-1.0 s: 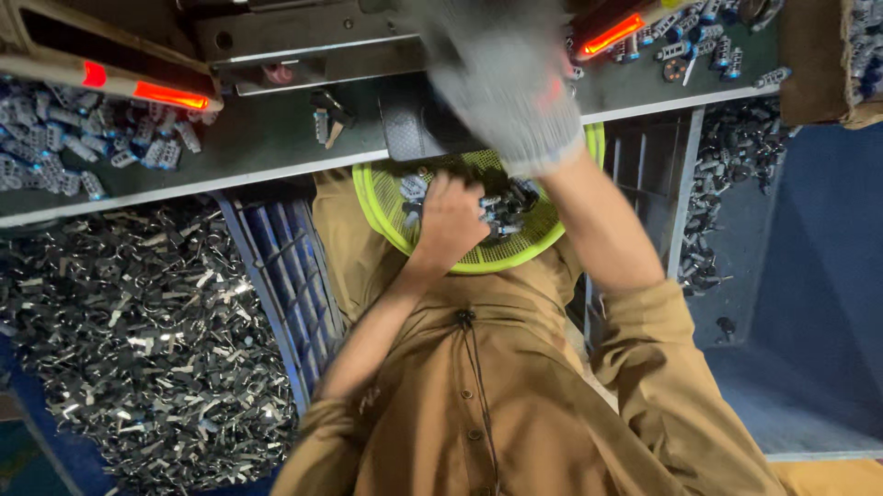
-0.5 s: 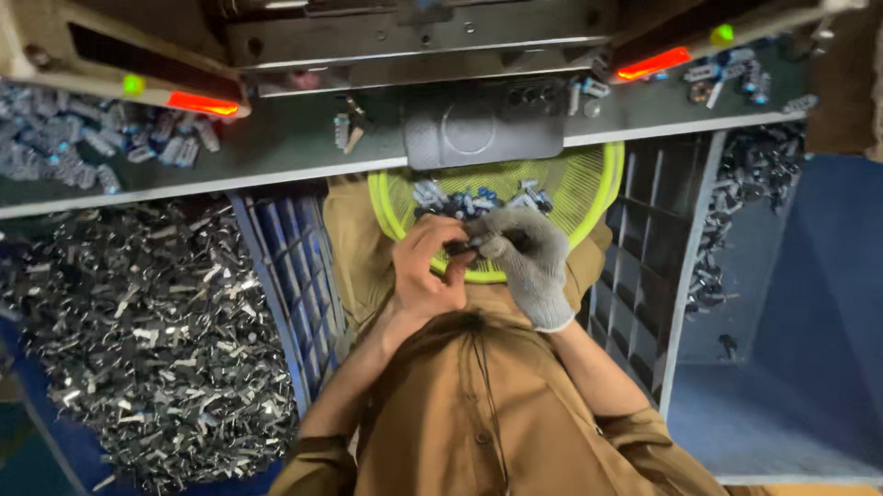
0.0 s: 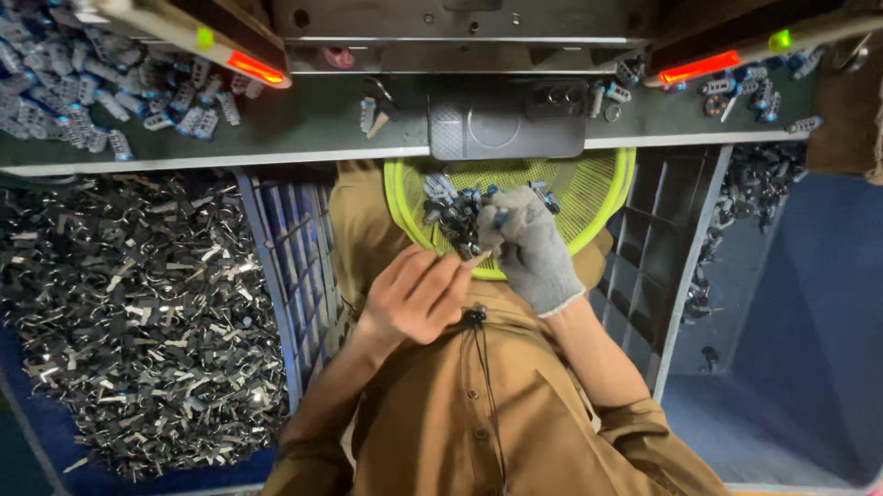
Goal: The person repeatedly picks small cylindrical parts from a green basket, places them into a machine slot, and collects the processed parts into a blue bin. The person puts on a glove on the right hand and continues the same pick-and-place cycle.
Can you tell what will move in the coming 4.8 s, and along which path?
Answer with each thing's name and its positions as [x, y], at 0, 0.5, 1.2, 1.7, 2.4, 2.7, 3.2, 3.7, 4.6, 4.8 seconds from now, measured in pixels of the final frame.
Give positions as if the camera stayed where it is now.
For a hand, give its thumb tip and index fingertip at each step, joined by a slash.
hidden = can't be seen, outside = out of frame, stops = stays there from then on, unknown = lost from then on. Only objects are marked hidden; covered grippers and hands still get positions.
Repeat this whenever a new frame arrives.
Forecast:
black-headed key: [473, 260] [429, 286] hidden hidden hidden hidden hidden hidden hidden hidden
grey lock cylinder with blue cap: hidden hidden [470, 237] [487, 216] hidden hidden hidden hidden hidden hidden
black-headed key: hidden hidden hidden hidden hidden hidden [462, 223] [456, 241] hidden hidden
grey lock cylinder with blue cap: hidden hidden hidden hidden hidden hidden [483, 227] [473, 244] [499, 220] [528, 123]
left hand: [452, 270]/[461, 256] [416, 256]/[429, 261] [452, 248]/[442, 231] [318, 328]/[355, 316] [466, 200]/[471, 188] [460, 207]/[468, 194] [474, 255]/[482, 244] [453, 249]/[451, 226] [270, 267]/[260, 263] [264, 259]/[315, 235]

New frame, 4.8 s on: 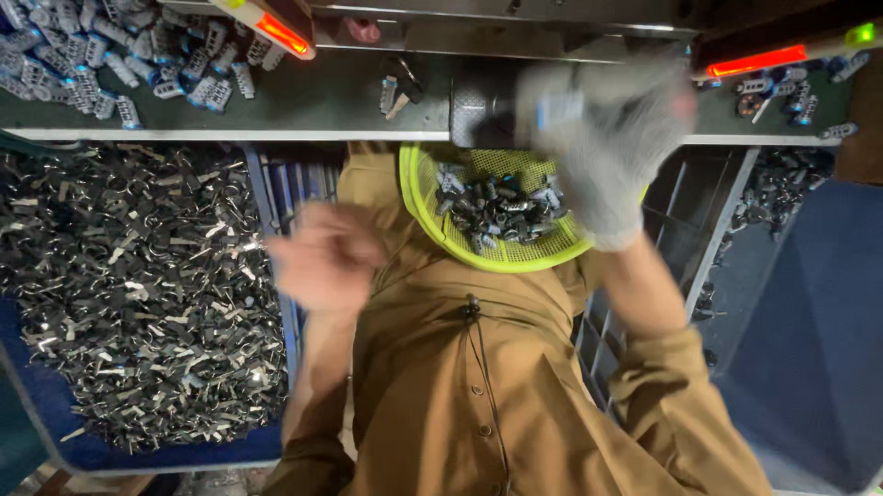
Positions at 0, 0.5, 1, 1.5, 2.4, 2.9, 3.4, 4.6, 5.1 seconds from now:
grey lock cylinder with blue cap: hidden hidden hidden [507, 231] [528, 207] hidden hidden hidden hidden
left hand: [270, 239]/[324, 216] [458, 213]/[456, 206] [467, 227]/[468, 211] [477, 232]/[488, 207] [305, 319]/[320, 309] [473, 240]/[470, 233] [528, 210]/[530, 195] [487, 246]/[498, 235] [468, 257]/[472, 252]

